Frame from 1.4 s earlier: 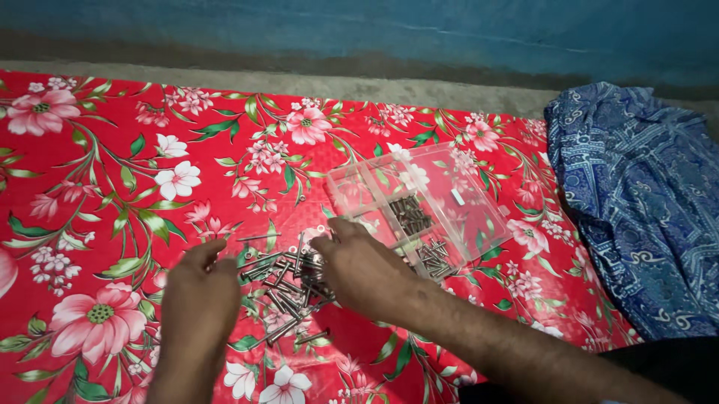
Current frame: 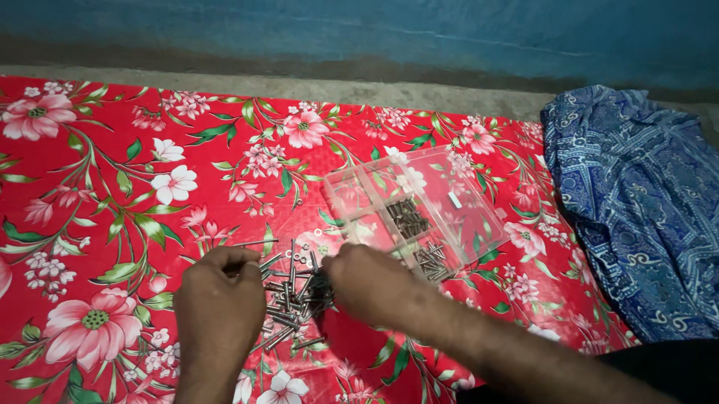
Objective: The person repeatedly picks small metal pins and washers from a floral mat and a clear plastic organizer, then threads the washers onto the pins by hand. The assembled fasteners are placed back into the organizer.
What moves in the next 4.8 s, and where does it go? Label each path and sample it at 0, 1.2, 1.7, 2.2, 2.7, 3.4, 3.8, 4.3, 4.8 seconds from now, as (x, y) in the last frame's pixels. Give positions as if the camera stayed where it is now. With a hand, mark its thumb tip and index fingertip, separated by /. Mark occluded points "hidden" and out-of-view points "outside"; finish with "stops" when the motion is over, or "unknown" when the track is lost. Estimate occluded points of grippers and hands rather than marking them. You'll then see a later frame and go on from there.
left hand: (251, 262)/(253, 258) (239, 267)/(247, 257) (217, 262)/(221, 248) (221, 259)/(223, 250) (224, 263)/(228, 252) (231, 262)/(232, 253) (234, 260)/(234, 254) (237, 260)/(239, 255) (293, 261)/(292, 237)
right hand: (346, 285)/(337, 274) (293, 376)/(265, 347) (343, 240)/(341, 237) (346, 285)/(322, 271) (322, 303)/(296, 277) (334, 256)/(318, 244) (324, 289)/(310, 282) (321, 290)/(308, 281) (309, 246)/(301, 219)

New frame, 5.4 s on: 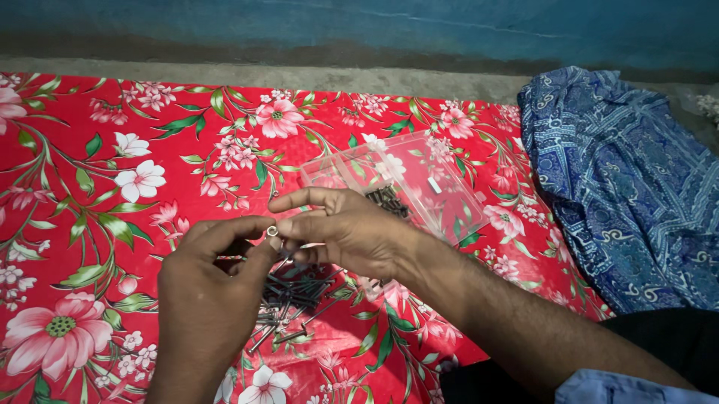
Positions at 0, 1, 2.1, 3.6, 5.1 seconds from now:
left hand: (272, 245)/(265, 224) (270, 241)/(273, 217) (253, 234)/(246, 206) (255, 232)/(244, 207) (254, 238)/(245, 215)
right hand: (288, 223)/(275, 209) (290, 220)/(270, 225) (277, 237)/(264, 221) (277, 241)/(278, 225) (275, 248)/(259, 228)

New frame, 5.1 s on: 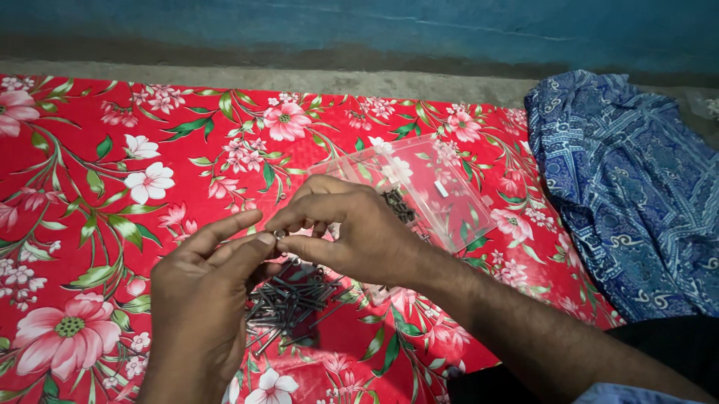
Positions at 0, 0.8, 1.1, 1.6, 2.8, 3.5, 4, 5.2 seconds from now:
small silver ring fastener: hidden hidden hidden hidden hidden hidden (284, 239) (295, 229)
left hand: (264, 239)/(254, 217) (266, 236)/(257, 217) (252, 236)/(255, 225) (252, 237)/(256, 227) (230, 237)/(236, 232) (249, 240)/(254, 234) (261, 240)/(255, 223) (294, 239)/(294, 214)
right hand: (285, 249)/(269, 230) (291, 246)/(276, 230) (355, 208)/(345, 197) (350, 224)/(349, 215) (338, 249)/(326, 250) (324, 281)/(312, 270) (299, 240)/(290, 237) (312, 225)/(305, 237)

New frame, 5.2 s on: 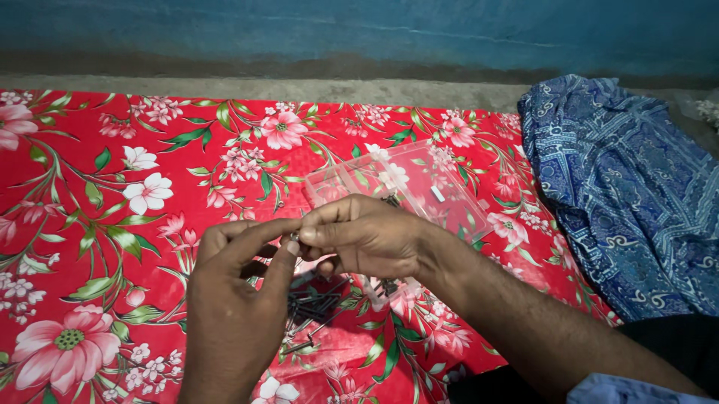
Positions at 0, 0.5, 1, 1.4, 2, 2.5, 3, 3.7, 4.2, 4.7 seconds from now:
small silver ring fastener: (294, 236) (291, 235) (291, 239) (288, 234) (280, 234) (278, 230) (280, 236) (282, 242) stops
left hand: (294, 245)/(293, 221) (292, 249)/(283, 228) (294, 251)/(281, 228) (284, 241)/(279, 222) (275, 239)/(269, 227) (272, 239)/(268, 226) (267, 239)/(262, 229) (271, 241)/(253, 216) (278, 248)/(260, 221) (277, 255)/(261, 226)
right hand: (311, 232)/(304, 243) (309, 230)/(302, 237) (307, 230)/(301, 238) (305, 235)/(299, 235) (297, 242)/(290, 230) (291, 238)/(280, 223) (287, 246)/(285, 229) (291, 249)/(275, 231) (294, 257)/(285, 235) (288, 259)/(285, 240)

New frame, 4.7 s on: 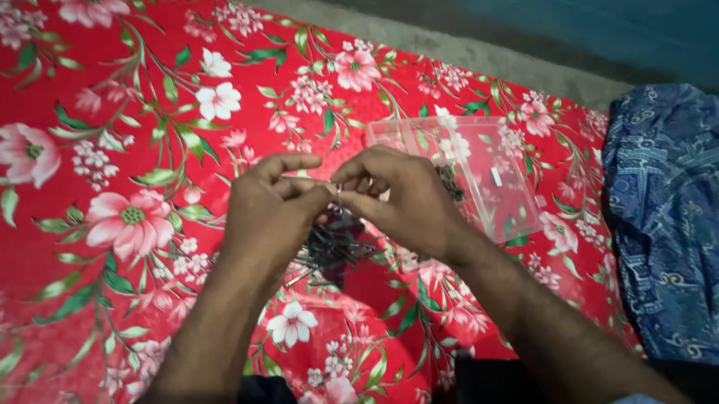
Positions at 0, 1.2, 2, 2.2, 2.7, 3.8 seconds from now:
left hand: (328, 193)/(318, 162) (327, 185)/(321, 173) (327, 188)/(323, 179) (325, 189)/(321, 177) (326, 186)/(319, 176) (328, 187)/(327, 172)

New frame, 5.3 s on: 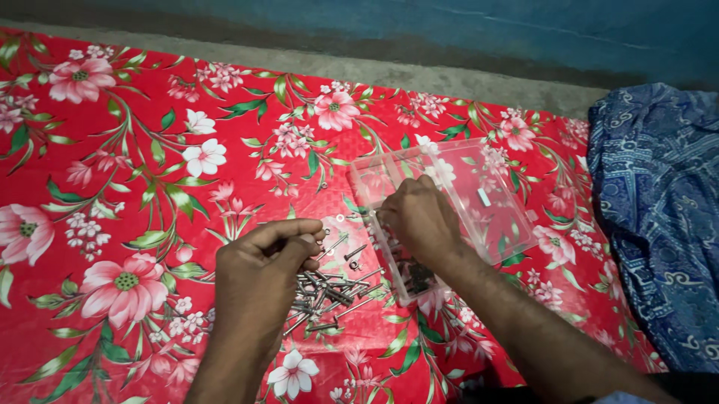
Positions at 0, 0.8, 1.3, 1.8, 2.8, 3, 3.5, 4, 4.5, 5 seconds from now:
small silver ring fastener: (354, 266) (354, 266) (354, 266) (354, 266) (354, 266) (354, 266) (354, 266) (345, 256) (336, 247) (328, 238)
left hand: (310, 241)/(315, 224) (308, 242)/(315, 226) (308, 243)/(319, 228) (312, 246)/(322, 229) (314, 244)/(323, 227) (313, 243)/(321, 227) (267, 234)/(268, 220) (277, 240)/(283, 227) (287, 242)/(291, 231) (328, 249)/(324, 228)
right hand: (386, 213)/(390, 214) (400, 207)/(393, 208) (396, 226)/(383, 211) (411, 210)/(395, 205) (406, 224)/(390, 215) (410, 222)/(390, 210) (378, 215)/(370, 210) (351, 273)/(360, 265) (353, 261)/(350, 258) (340, 237)/(335, 217)

